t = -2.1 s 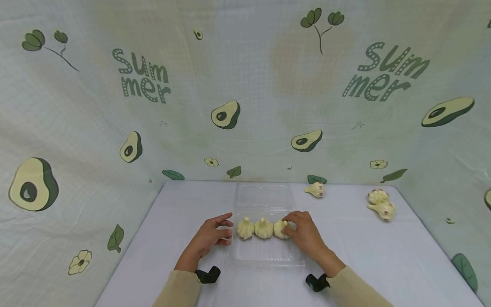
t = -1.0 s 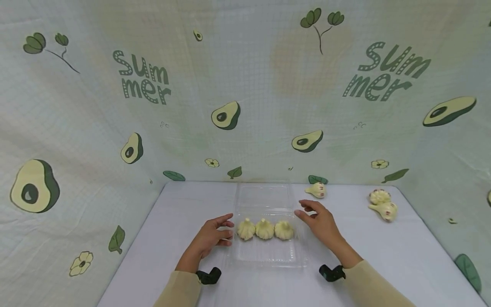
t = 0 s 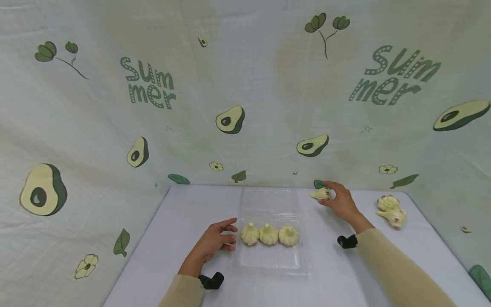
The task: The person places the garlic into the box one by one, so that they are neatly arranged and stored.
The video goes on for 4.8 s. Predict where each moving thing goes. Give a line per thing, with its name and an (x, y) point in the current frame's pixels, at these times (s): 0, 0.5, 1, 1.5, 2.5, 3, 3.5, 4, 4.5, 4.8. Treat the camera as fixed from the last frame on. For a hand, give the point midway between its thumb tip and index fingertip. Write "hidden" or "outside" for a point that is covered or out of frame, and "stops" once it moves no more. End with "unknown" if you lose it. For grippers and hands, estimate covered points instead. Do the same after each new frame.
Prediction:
white garlic bulb: (322, 194) (322, 195) (325, 196) (326, 196) (325, 197) (319, 202) (311, 208) (298, 215) (275, 231) (263, 244)
right hand: (325, 193) (324, 195) (329, 198) (328, 194) (325, 198) (323, 204) (316, 209) (304, 217) (280, 233) (265, 245)

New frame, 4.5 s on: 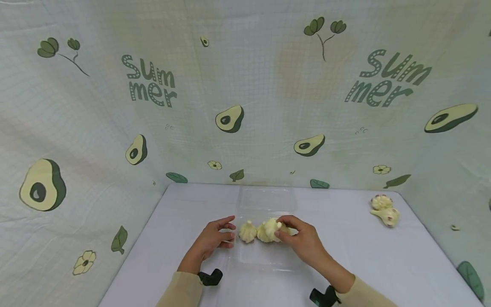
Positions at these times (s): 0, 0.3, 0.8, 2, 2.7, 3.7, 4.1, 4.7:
white garlic bulb: (272, 229) (261, 241) (249, 250) (246, 253) stops
right hand: (278, 230) (263, 241) (250, 250) (247, 255) (255, 248) (307, 216) (343, 206) (390, 207)

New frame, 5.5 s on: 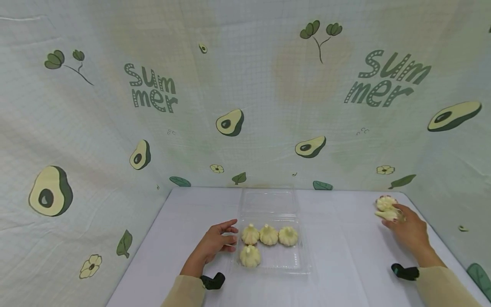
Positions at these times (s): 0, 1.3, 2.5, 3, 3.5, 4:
white garlic bulb: (390, 215) (381, 216) (337, 219) (326, 223) (315, 226) (299, 233)
right hand: (400, 215) (386, 215) (344, 216) (333, 219) (321, 223) (304, 231)

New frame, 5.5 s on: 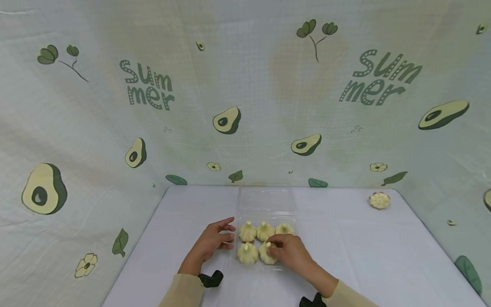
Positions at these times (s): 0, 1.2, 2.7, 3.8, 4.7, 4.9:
right hand: (268, 253) (269, 250) (343, 200) (390, 194) (387, 200) (386, 199)

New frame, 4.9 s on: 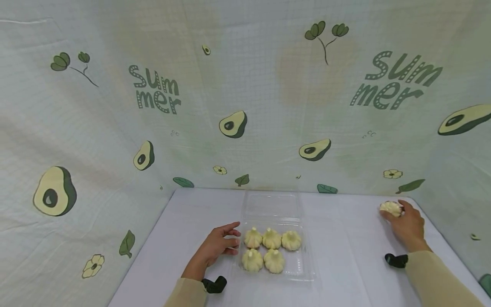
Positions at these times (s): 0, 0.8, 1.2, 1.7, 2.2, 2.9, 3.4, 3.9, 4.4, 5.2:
white garlic bulb: (392, 209) (387, 208) (386, 207) (381, 208) (378, 210) (369, 215) (354, 222) (336, 227) (318, 234) (305, 245)
right hand: (401, 208) (395, 208) (392, 207) (385, 205) (387, 207) (375, 215) (361, 218) (342, 222) (322, 229) (307, 242)

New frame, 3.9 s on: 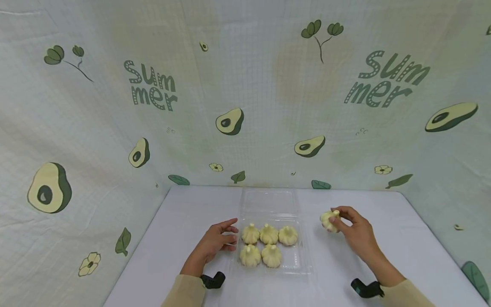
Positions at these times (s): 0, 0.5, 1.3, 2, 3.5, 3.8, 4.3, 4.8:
white garlic bulb: (330, 221) (314, 228) (301, 239) (293, 249) (291, 256) stops
right hand: (336, 216) (317, 223) (303, 236) (295, 246) (292, 255) (292, 255) (303, 236) (308, 229)

